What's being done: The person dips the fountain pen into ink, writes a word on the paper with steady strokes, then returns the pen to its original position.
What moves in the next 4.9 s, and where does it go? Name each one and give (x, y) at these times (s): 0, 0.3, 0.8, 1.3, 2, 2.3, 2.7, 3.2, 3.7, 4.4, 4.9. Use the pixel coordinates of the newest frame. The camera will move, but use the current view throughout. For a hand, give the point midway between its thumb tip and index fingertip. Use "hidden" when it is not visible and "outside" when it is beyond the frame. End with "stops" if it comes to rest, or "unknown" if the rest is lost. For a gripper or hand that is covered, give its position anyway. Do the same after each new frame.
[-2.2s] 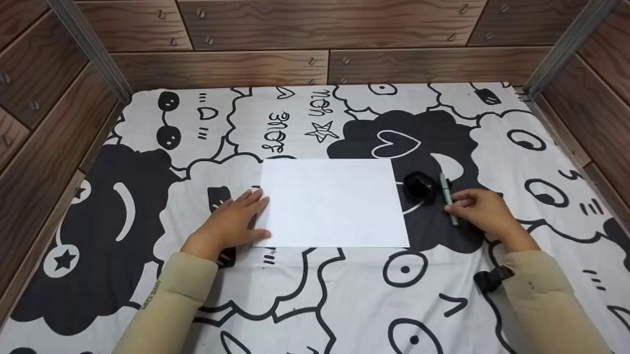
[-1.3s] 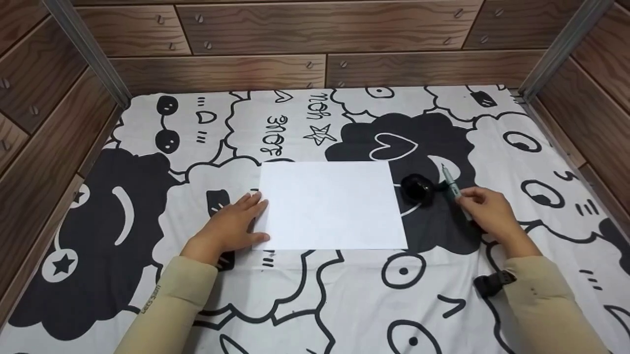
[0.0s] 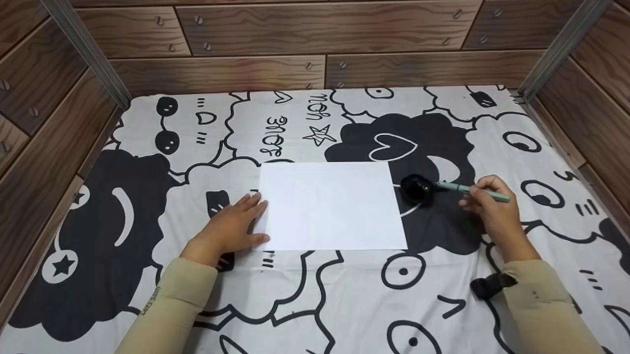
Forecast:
green fountain pen: (472, 191) (474, 193) (470, 194) (465, 194) (453, 190) (445, 189) (444, 189) (444, 190) (445, 190) (448, 189) (445, 184)
right hand: (476, 192) (469, 191) (457, 192) (446, 196) (435, 195) (431, 194) (430, 195) (430, 195) (430, 195) (432, 193) (429, 188)

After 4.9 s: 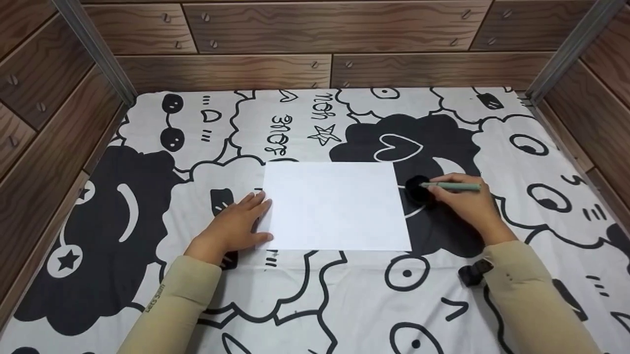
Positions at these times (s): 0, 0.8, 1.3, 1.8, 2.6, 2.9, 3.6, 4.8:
green fountain pen: (451, 186) (413, 177) (387, 174) (367, 174) (342, 176) (337, 178) (336, 182) (361, 181)
right hand: (435, 189) (400, 181) (377, 179) (358, 180) (335, 184) (330, 187) (329, 190) (354, 189)

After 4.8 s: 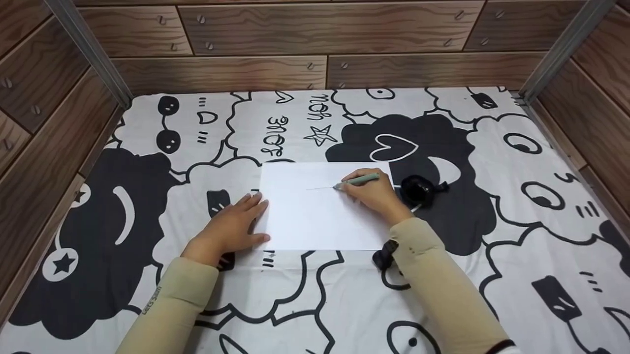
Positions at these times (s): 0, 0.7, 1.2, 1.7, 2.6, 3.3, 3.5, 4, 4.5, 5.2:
green fountain pen: (357, 181) (369, 180) (369, 180) (362, 174) (351, 172) (351, 176) (351, 179) (347, 186) (340, 192) (330, 198)
right hand: (350, 189) (361, 189) (361, 187) (353, 181) (346, 180) (344, 186) (343, 188) (340, 195) (334, 204) (324, 209)

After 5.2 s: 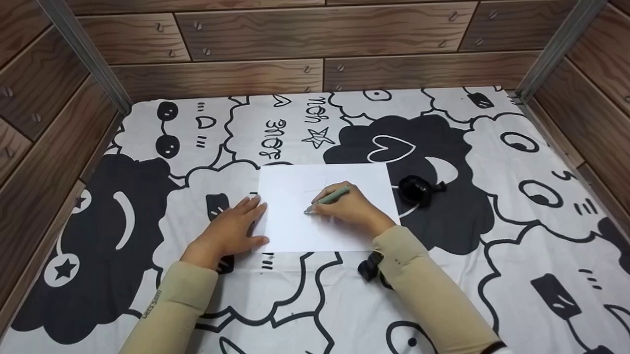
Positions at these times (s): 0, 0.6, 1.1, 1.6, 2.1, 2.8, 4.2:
green fountain pen: (328, 200) (333, 193) (346, 184) (347, 184) (350, 186) (356, 195) (373, 202)
right hand: (322, 211) (326, 204) (340, 192) (342, 192) (344, 194) (350, 202) (364, 210)

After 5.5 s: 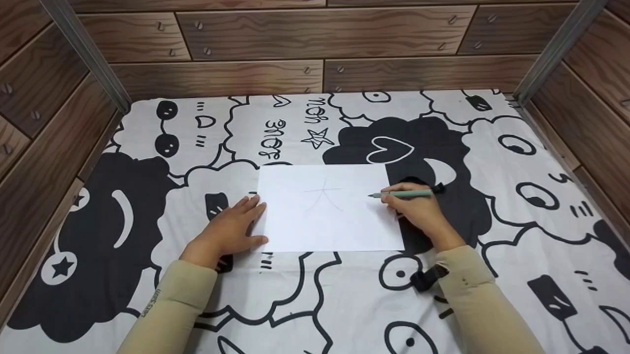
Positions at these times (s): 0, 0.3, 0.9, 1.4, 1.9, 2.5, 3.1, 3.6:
green fountain pen: (402, 194) (411, 193) (432, 189) (458, 191) (472, 191) (471, 192) (457, 199) hidden
right hand: (389, 199) (397, 197) (416, 190) (440, 190) (454, 190) stops

